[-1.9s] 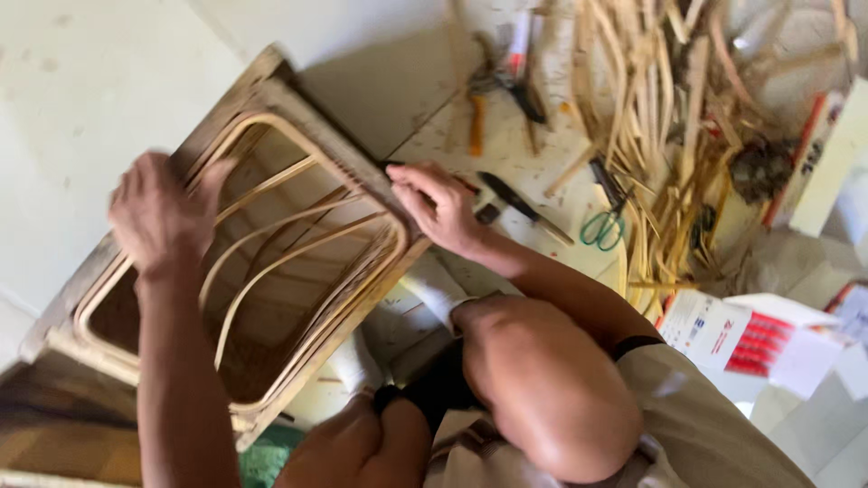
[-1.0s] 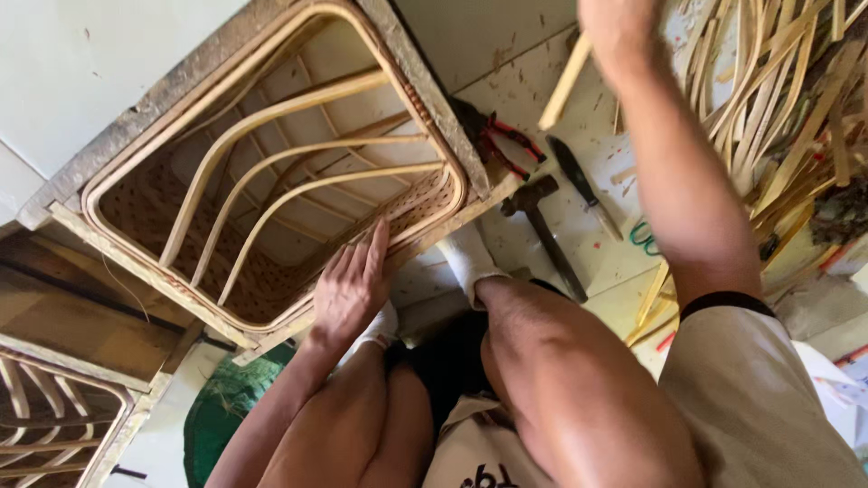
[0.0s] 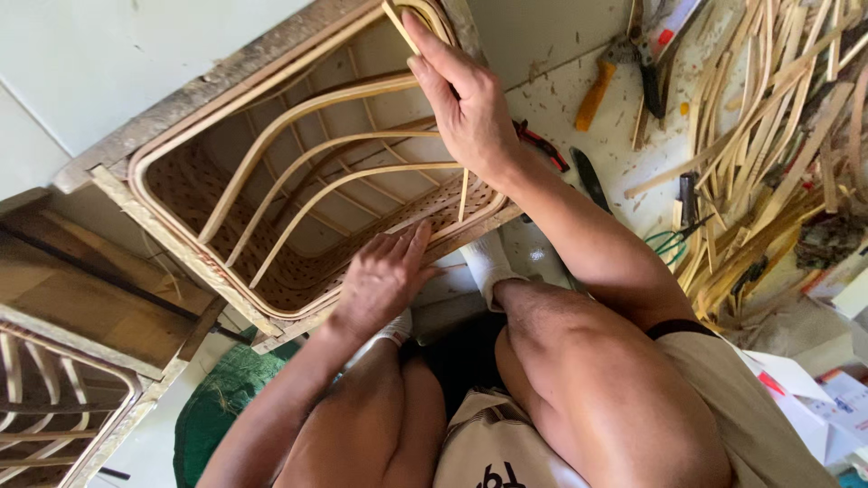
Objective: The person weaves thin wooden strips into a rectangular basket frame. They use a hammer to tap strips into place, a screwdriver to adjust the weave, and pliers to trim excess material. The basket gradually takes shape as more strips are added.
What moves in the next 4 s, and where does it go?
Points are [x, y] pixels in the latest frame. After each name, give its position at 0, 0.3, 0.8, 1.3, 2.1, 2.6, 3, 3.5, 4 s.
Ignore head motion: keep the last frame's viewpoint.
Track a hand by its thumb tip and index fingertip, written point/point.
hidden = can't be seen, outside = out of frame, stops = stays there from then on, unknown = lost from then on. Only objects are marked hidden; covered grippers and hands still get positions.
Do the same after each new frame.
rattan basket in wooden mold: [312, 156] [312, 156] [317, 168] [321, 168] [320, 154] [323, 162] [326, 164] [334, 156] [350, 139]
hammer: [618, 232] [618, 232] [618, 232] [618, 232] [631, 206] outside outside [271, 14] [228, 62]
thin wooden strip: [454, 108] [438, 104] [445, 129] [442, 119] stops
left hand: [422, 260]/[422, 225] [344, 54]/outside [328, 51]/[362, 27] [306, 81]/[246, 16] [329, 53]/[257, 34] [332, 53]/[262, 30] [335, 52]/[264, 23] [303, 63]/[224, 43] [279, 46]/[233, 21]
right hand: [416, 65]/[411, 22] [398, 71]/[389, 26] [394, 93]/[382, 49] [560, 111]/[558, 93] [618, 192]/[611, 182] [428, 25]/[423, 1] [426, 16]/[427, 11] [351, 41]/[351, 16] [313, 74]/[293, 38]

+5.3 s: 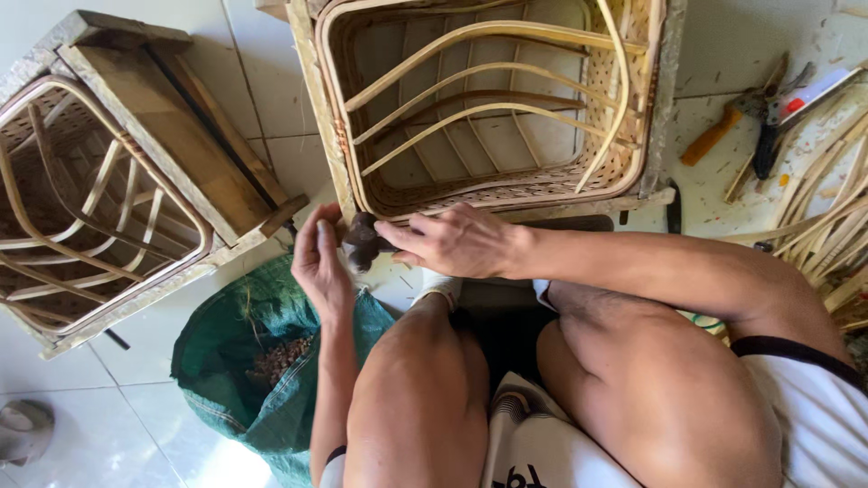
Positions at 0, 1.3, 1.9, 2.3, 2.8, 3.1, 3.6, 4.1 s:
rattan basket in wooden mold: [488, 95] [454, 107] [456, 109] [458, 111] [462, 108] [461, 107] [466, 106] [480, 107]
hammer: [382, 240] [727, 242] [629, 282] [660, 284] stops
thin wooden strip: hidden hidden hidden hidden [835, 215] [639, 145] [563, 104] [547, 105]
left hand: [326, 225]/[322, 204] [459, 250]/[462, 216] [458, 253]/[457, 221] [461, 253]/[459, 222] [486, 256]/[490, 208] [495, 252]/[502, 207] [503, 249]/[509, 208] [492, 6]/outside
right hand: [404, 265]/[381, 223] [647, 256]/[661, 232] [589, 291]/[604, 276] [782, 161]/[796, 164] outside [646, 69]/[678, 20] [539, 59]/[551, 15] [519, 58]/[532, 11]

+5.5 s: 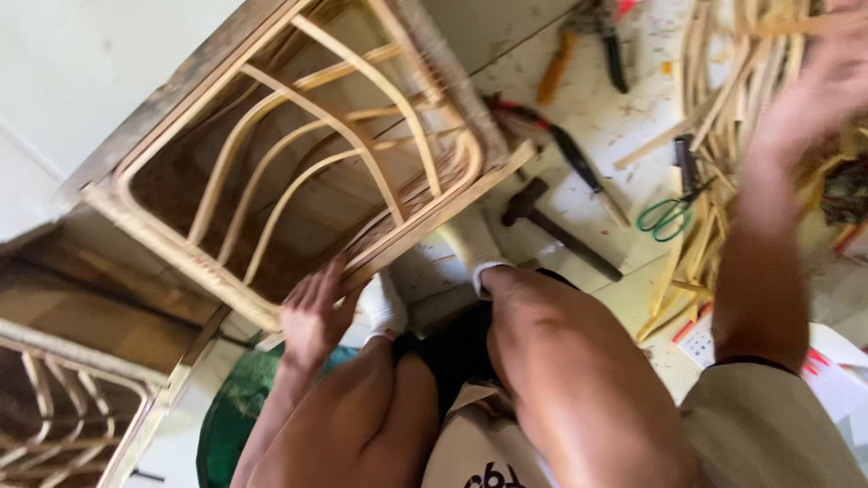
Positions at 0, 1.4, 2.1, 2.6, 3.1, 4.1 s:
rattan basket in wooden mold: [298, 156] [305, 147] [314, 154] [292, 159] [310, 150] [345, 142]
thin wooden strip: [793, 27] [323, 142] [312, 176] [316, 158] stops
thin wooden strip: hidden hidden hidden [702, 27] [582, 71] [299, 175]
left hand: [357, 288]/[340, 255] [247, 135]/[212, 95] [206, 115]/[211, 98] [330, 313]/[304, 292] [343, 303]/[320, 287] [364, 288]/[340, 273]
right hand: [809, 35]/[811, 3] [272, 110]/[243, 72] [260, 169]/[231, 128] [680, 32]/[686, 41] unknown

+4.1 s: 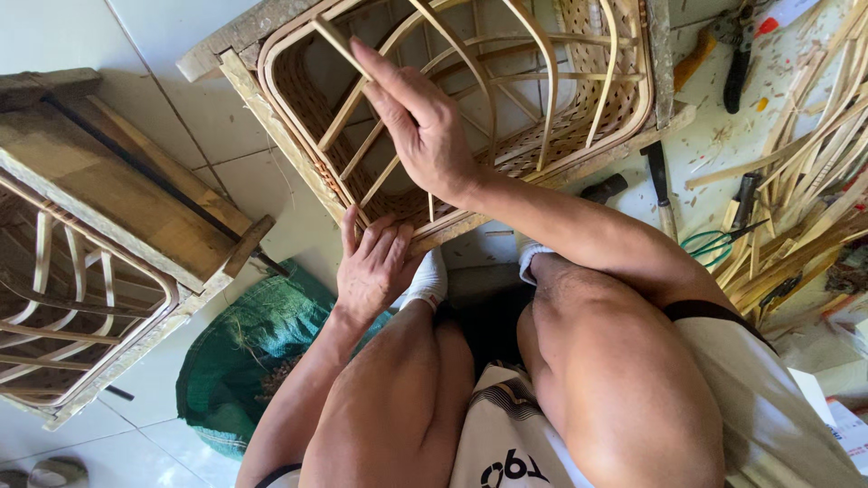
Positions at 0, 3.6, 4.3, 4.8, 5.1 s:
rattan basket in wooden mold: [454, 88] [442, 79] [453, 72] [454, 67] [464, 77]
thin wooden strip: hidden [766, 31] [446, 81] [426, 97] [433, 93]
left hand: [421, 248]/[407, 226] [414, 242]/[402, 214] [346, 159]/[351, 127] [306, 12]/outside [301, 65]/[316, 21]
right hand: [371, 91]/[364, 45] outside [409, 42]/outside [391, 53]/[369, 1] [430, 103]/[427, 53]

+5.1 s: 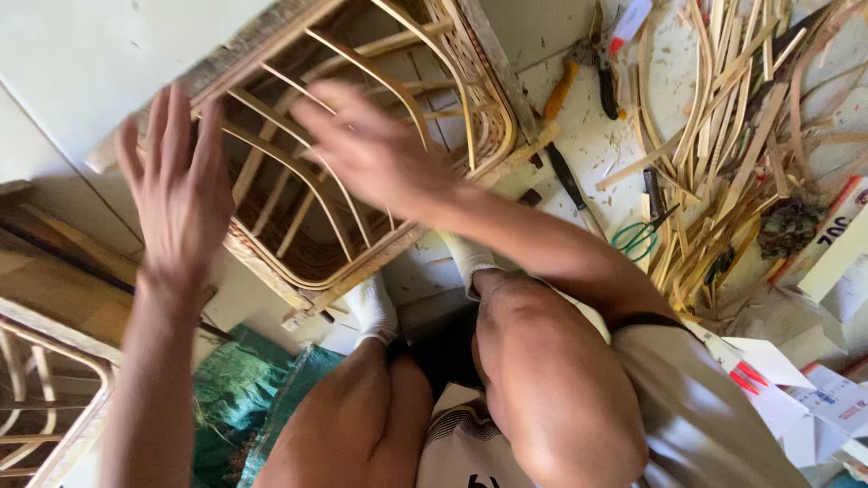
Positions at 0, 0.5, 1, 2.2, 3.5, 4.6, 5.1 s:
rattan basket in wooden mold: [346, 129] [333, 131] [331, 127] [334, 134] [340, 113] [319, 82] [278, 74]
hammer: [529, 199] [531, 235] [576, 231] [522, 46] [229, 43] outside outside
left hand: [201, 144]/[205, 106] [339, 289]/[357, 259] [342, 285]/[355, 261] [290, 270]/[241, 245] [306, 236]/[215, 234] [205, 185]/[140, 140] [289, 201]/[227, 184]
right hand: [317, 155]/[302, 115] [523, 253]/[542, 230] [573, 244]/[576, 240] [537, 70]/[539, 81] [270, 65]/[279, 67] [524, 9]/outside outside

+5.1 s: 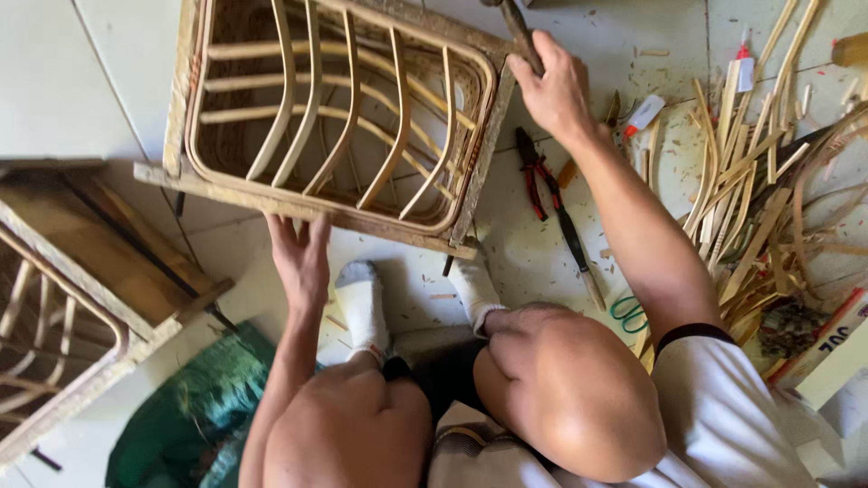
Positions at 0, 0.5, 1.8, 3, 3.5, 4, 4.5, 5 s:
rattan basket in wooden mold: [339, 115] [340, 122] [380, 124] [367, 114] [352, 114] [357, 114] [350, 114] [339, 109]
hammer: [522, 38] [537, 191] [328, 223] [263, 109] [258, 75] [251, 41] [245, 5] hidden
left hand: [323, 222]/[272, 198] [289, 194]/[262, 151] [371, 282]/[323, 236] [365, 284]/[322, 239] [389, 273]/[371, 232] [388, 271]/[370, 237] [385, 271]/[368, 242] [379, 275]/[361, 250]
right hand: [517, 57]/[525, 57] [518, 196]/[523, 187] [362, 240]/[343, 207] [297, 128]/[293, 110] outside outside [283, 27]/[293, 35] outside

